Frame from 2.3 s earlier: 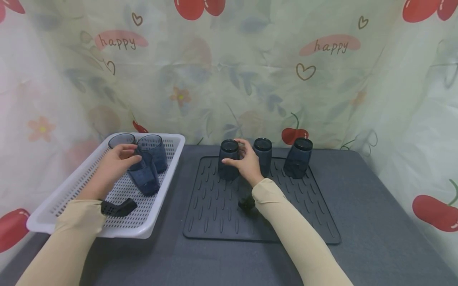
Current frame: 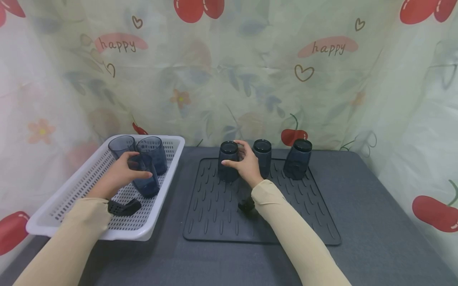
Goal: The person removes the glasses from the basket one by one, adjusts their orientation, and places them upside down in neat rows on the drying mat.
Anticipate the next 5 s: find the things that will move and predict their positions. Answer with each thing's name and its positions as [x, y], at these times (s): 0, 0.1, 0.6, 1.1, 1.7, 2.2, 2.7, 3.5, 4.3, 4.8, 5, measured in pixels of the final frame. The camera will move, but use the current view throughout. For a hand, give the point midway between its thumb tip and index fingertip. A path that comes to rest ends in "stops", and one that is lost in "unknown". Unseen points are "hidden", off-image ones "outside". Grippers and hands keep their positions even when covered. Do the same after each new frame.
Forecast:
dark blue translucent glass: [144, 175] [144, 175] [144, 175] [144, 175] [144, 175] [143, 176] [139, 172] [125, 157] [140, 148] [172, 161] [181, 163]
left hand: [147, 163] [147, 163] [147, 162] [148, 162] [147, 162] [147, 163] [144, 159] [126, 143] [132, 141] [160, 154] [168, 157]
right hand: [228, 151] [228, 151] [228, 150] [228, 150] [229, 149] [232, 146] [235, 145] [238, 146] [249, 142] [248, 147] [247, 150]

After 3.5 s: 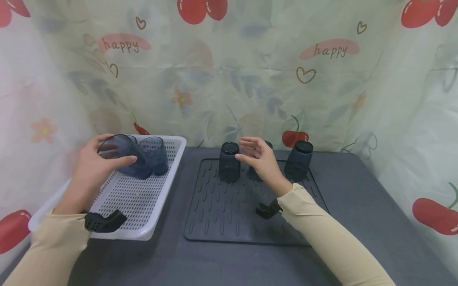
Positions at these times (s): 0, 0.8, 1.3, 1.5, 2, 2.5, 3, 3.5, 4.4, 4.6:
dark blue translucent glass: [127, 156] [143, 148] [175, 161] [184, 163] [205, 170] [216, 176] [223, 181] [227, 184] [234, 186] [237, 187]
left hand: [129, 143] [135, 141] [162, 155] [170, 158] [189, 165] [200, 172] [208, 175] [212, 178] [217, 180] [220, 183]
right hand: [240, 146] [251, 143] [250, 148] [248, 151] [245, 161] [243, 168] [239, 177] [236, 182] [242, 184] [247, 183]

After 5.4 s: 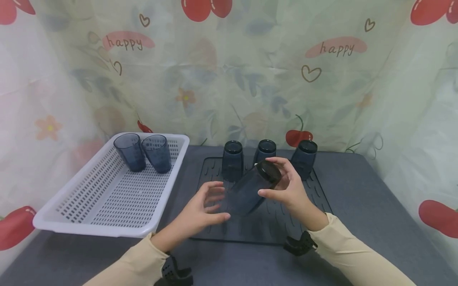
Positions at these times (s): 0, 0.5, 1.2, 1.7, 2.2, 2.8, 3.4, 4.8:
dark blue translucent glass: [251, 188] [261, 188] [275, 191] [292, 186] [304, 184] [311, 186] [314, 194] [316, 196]
left hand: [227, 196] [223, 207] stops
right hand: [261, 174] [263, 175] [276, 175] [292, 170] [305, 166] [310, 169] [311, 177] [315, 181]

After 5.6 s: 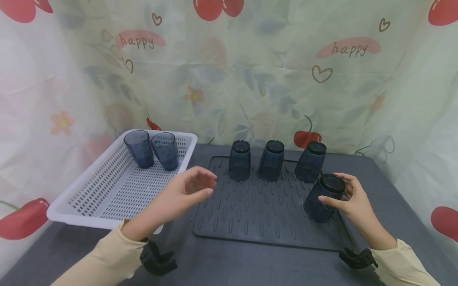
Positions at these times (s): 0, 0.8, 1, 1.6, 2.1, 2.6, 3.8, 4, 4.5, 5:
left hand: [214, 184] [162, 119] [152, 115] [139, 121] [136, 125] [132, 130] [137, 137] [138, 137] stops

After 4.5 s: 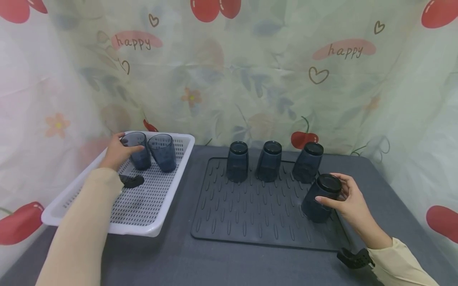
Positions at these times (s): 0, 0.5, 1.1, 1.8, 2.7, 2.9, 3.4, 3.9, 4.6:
dark blue translucent glass: [321, 199] [320, 197] [320, 198] [321, 197] [322, 197] [324, 199] [324, 198] [328, 193] [328, 193]
dark blue translucent glass: [137, 151] [138, 151] [138, 150] [137, 154] [130, 156] [128, 151] [133, 146] [154, 148] [187, 162]
left hand: [137, 139] [138, 140] [138, 141] [138, 143] [131, 142] [129, 137] [133, 131] [146, 136] [174, 157]
right hand: [321, 184] [321, 183] [321, 184] [321, 183] [321, 183] [321, 183] [322, 183] [322, 180] [328, 168]

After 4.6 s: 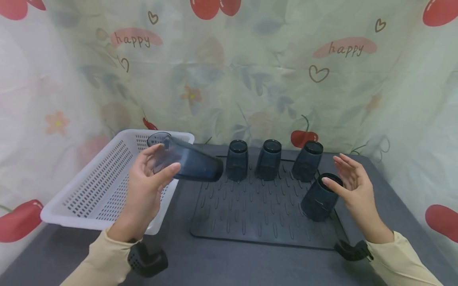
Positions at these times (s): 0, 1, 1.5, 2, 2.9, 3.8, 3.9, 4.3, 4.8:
dark blue translucent glass: [186, 160] [234, 179] [244, 187] [247, 189] [258, 192] [271, 202] [273, 201] [277, 198] [278, 193]
left hand: [173, 155] [217, 175] [227, 180] [230, 181] [236, 189] [245, 214] [244, 220] [241, 235] [241, 239]
right hand: [328, 167] [281, 181] [266, 188] [261, 191] [271, 190] [282, 184] [283, 184] [284, 181] [283, 177]

